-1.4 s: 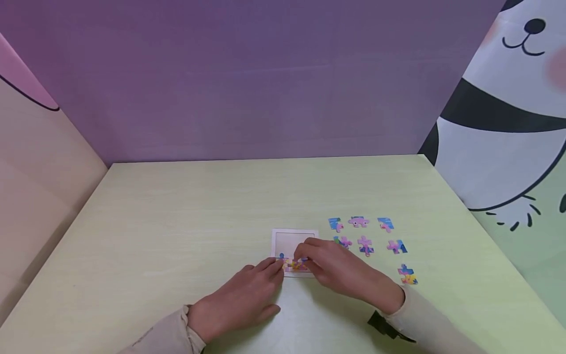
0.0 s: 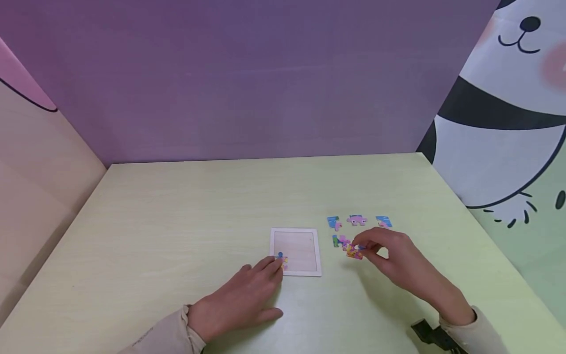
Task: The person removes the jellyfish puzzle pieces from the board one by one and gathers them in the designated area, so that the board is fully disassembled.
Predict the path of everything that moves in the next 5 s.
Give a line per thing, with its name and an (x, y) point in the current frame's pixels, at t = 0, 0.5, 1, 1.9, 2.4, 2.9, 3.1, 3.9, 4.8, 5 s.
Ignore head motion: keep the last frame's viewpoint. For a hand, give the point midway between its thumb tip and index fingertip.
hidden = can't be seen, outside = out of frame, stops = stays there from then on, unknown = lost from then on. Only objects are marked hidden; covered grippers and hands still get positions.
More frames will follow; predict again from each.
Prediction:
orange and pink puzzle edge piece: (355, 252) (368, 260) (369, 267) (366, 266) (371, 264) stops
right hand: (364, 249) (378, 253) (375, 262) (372, 262) (362, 251) (321, 244) (308, 245) (297, 250) (297, 255) (297, 255)

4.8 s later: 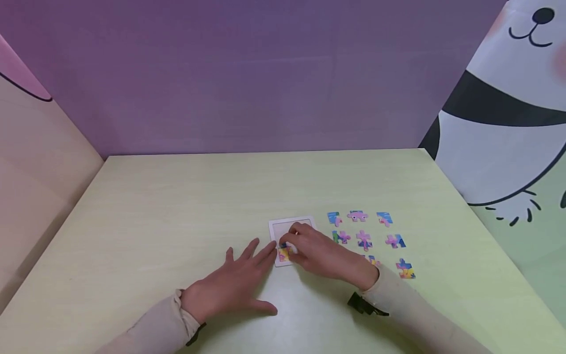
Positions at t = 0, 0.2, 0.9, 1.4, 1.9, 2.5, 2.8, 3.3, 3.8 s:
yellow and blue puzzle corner piece: (285, 253) (284, 253) (285, 253) (286, 254) (296, 255) (321, 249) (333, 250) (342, 256) (342, 258)
right hand: (297, 250) (297, 250) (296, 249) (299, 248) (307, 249) (332, 244) (344, 244) (352, 248) (350, 249)

